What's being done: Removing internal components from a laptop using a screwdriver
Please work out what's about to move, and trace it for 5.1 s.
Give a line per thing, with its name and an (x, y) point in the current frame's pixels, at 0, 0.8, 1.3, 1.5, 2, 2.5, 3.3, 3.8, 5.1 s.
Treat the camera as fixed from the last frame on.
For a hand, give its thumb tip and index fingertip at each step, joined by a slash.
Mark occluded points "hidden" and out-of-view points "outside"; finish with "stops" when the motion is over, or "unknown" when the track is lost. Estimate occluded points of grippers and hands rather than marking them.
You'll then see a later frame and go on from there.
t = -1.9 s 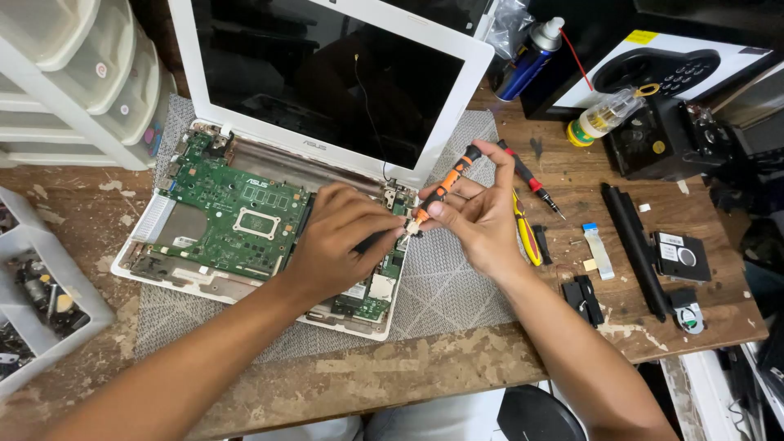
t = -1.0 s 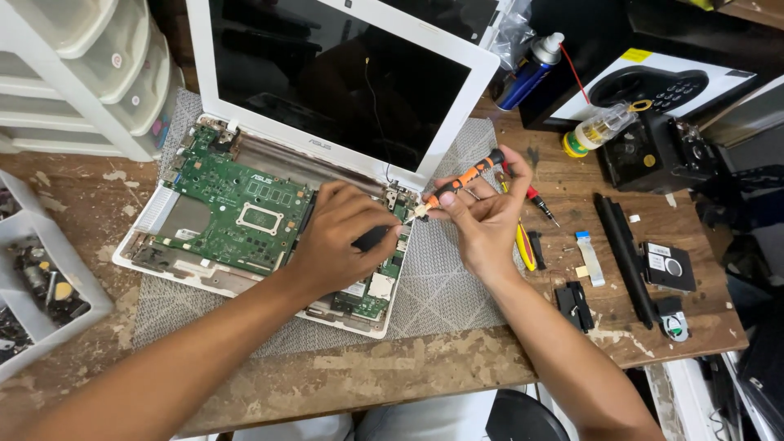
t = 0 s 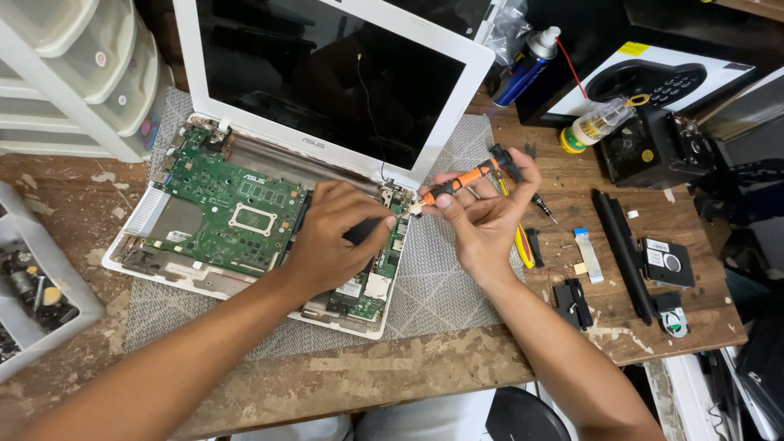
orange and black precision screwdriver: (464, 179) (432, 207) (420, 215) (418, 215) (414, 221) (417, 222) (409, 230) (417, 220) (404, 238)
left hand: (391, 220)/(395, 218) (386, 211)/(378, 229) (383, 204)/(368, 233) (383, 204)/(366, 235) (381, 201)/(363, 235) (382, 202)/(364, 234) (367, 236)/(381, 235) stops
right hand: (442, 198)/(513, 155) (411, 236)/(465, 168) (415, 239)/(449, 190) (411, 236)/(442, 190) (409, 245)/(430, 207) (402, 246)/(433, 212) (407, 252)/(422, 225) (416, 241)/(444, 210) (395, 252)/(410, 234)

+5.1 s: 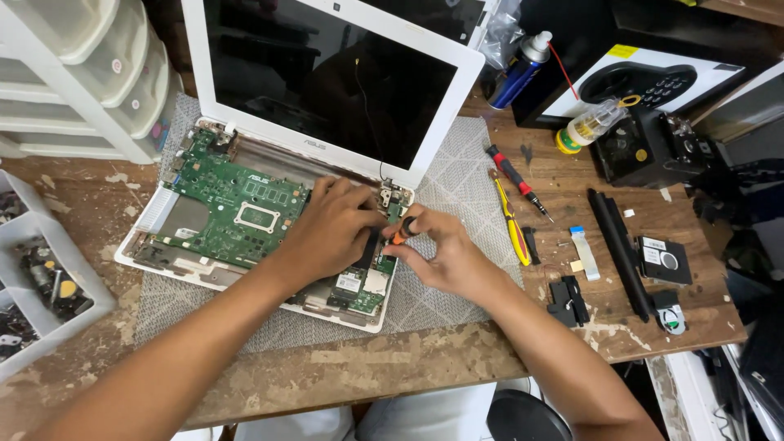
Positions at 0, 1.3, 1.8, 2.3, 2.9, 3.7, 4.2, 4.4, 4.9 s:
orange and black precision screwdriver: (402, 233) (402, 226) (426, 208) (429, 208) (423, 207) (425, 210) (424, 207) (423, 206) (420, 213)
left hand: (368, 230)/(377, 233) (369, 231)/(375, 234) (368, 236)/(376, 235) (372, 237)/(383, 249) (377, 235)/(380, 250) (377, 232)/(374, 252) stops
right hand: (393, 247)/(408, 228) (393, 242)/(402, 218) (410, 231)/(449, 183) (413, 229)/(449, 178) (408, 233)/(434, 182) (410, 231)/(435, 188) (414, 229)/(441, 185) (420, 228)/(443, 187) (407, 236)/(441, 191)

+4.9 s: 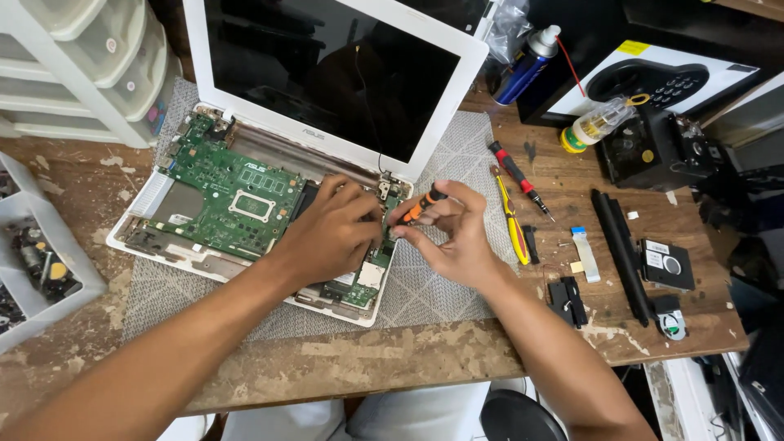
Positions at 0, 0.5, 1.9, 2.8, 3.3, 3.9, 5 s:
orange and black precision screwdriver: (418, 208) (412, 209) (398, 223) (446, 189) (443, 181) (441, 184) (438, 187)
left hand: (374, 226)/(366, 248) (369, 229)/(364, 248) (355, 209)/(356, 233) (393, 243)/(398, 219) (397, 233)/(402, 210) (384, 218)/(391, 199) (387, 217)/(391, 203)
right hand: (404, 232)/(439, 186) (412, 231)/(437, 190) (386, 239)/(402, 202) (423, 212)/(485, 149) (425, 201)/(483, 141) (424, 205)/(470, 140) (421, 202)/(461, 148)

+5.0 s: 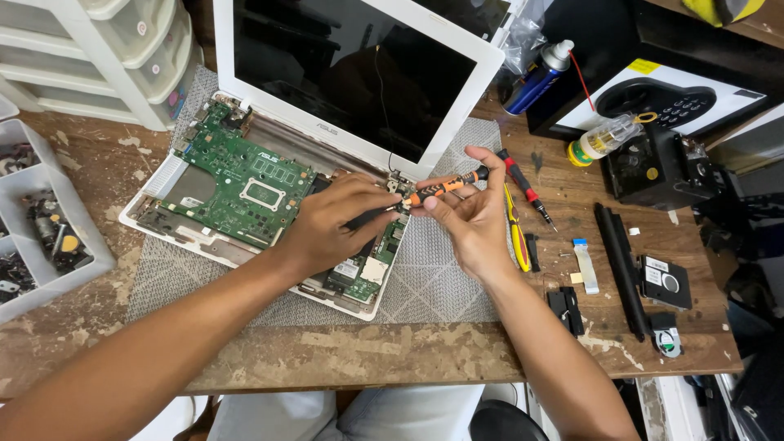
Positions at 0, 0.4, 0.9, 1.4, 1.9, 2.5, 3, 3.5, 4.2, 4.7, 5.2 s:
orange and black precision screwdriver: (446, 187) (453, 190) (446, 209) (450, 204) (453, 196) (452, 200) (453, 202) (454, 192) (449, 194) (450, 196) (445, 202)
left hand: (395, 212)/(400, 198) (392, 211)/(402, 193) (397, 215)/(395, 205) (390, 210)/(393, 210) (392, 210)/(395, 206) (390, 212)/(392, 212) (389, 208)/(394, 209) (390, 211)/(394, 205) (389, 211)/(397, 204) (388, 213)/(393, 210) (385, 203)/(390, 204)
right hand: (429, 201)/(471, 150) (427, 206)/(476, 156) (425, 217)/(475, 193) (424, 214)/(472, 182) (428, 212)/(479, 173) (428, 211)/(479, 188) (428, 210)/(481, 192) (433, 206)/(482, 171) (427, 208)/(475, 171) (429, 211)/(477, 178) (423, 214)/(469, 186)

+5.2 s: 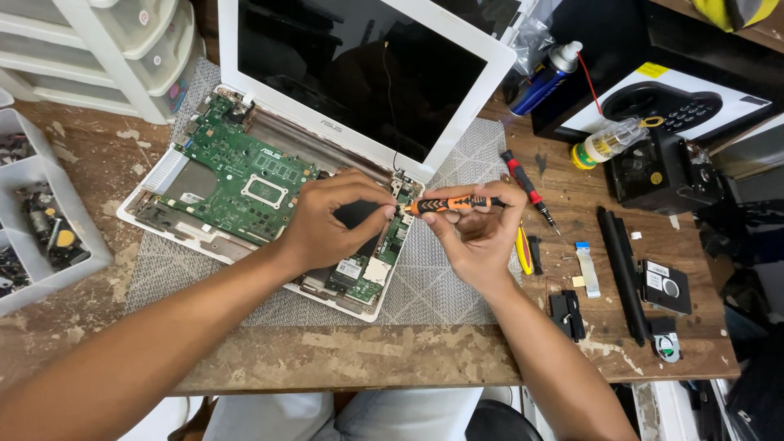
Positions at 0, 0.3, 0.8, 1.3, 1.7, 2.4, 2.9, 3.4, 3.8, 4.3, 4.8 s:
orange and black precision screwdriver: (452, 205) (446, 204) (445, 205) (430, 213) (448, 220) (453, 209) (463, 191) (460, 193) (457, 192) (456, 188) (471, 171)
left hand: (392, 204)/(397, 205) (390, 206)/(392, 208) (387, 209)/(390, 209) (390, 211)/(395, 208) (399, 216)/(398, 203) (388, 195)/(384, 196) (393, 202)/(395, 198) (392, 204)/(396, 196) (393, 207)/(390, 200) (398, 220)/(396, 197) (339, 352)/(378, 281)
right hand: (430, 216)/(478, 189) (426, 218)/(473, 192) (424, 218)/(468, 192) (419, 220)/(449, 209) (423, 223)/(460, 218) (425, 214)/(473, 198) (437, 205)/(493, 172) (436, 206)/(487, 173) (436, 201)/(483, 164) (438, 202)/(487, 152) (456, 178)/(510, 134)

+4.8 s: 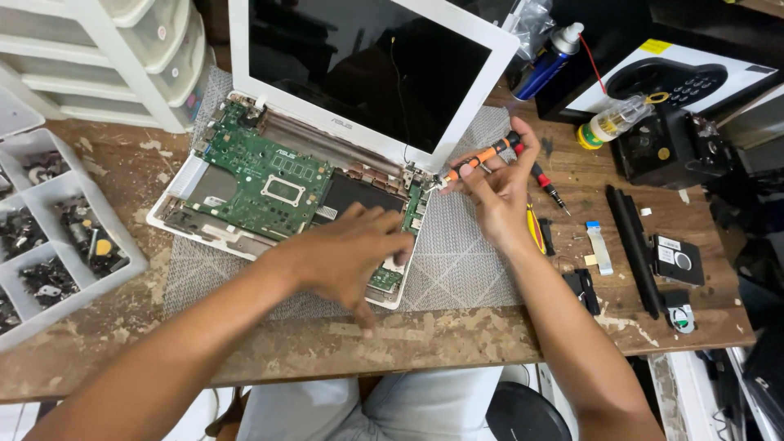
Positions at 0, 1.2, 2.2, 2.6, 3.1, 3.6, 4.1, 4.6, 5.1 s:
orange and black precision screwdriver: (481, 158) (467, 190) (457, 202) (452, 207) (446, 211) (447, 205) stops
white ASUS laptop with exposed motherboard: (330, 145) (334, 125) stops
left hand: (367, 339)/(399, 270) (408, 277)/(412, 213) (410, 279)/(401, 215) (411, 280)/(401, 217) (412, 282)/(401, 215) (409, 280)/(401, 215) (420, 281)/(411, 201) (333, 146)/(385, 165) (330, 145)/(385, 170)
right hand: (467, 166)/(518, 119) (445, 212)/(497, 160) (436, 220)/(479, 181) (435, 225)/(474, 192) (434, 232)/(463, 199) (442, 228)/(474, 197) (433, 230)/(466, 191) (439, 224)/(470, 183) (434, 222)/(470, 180)

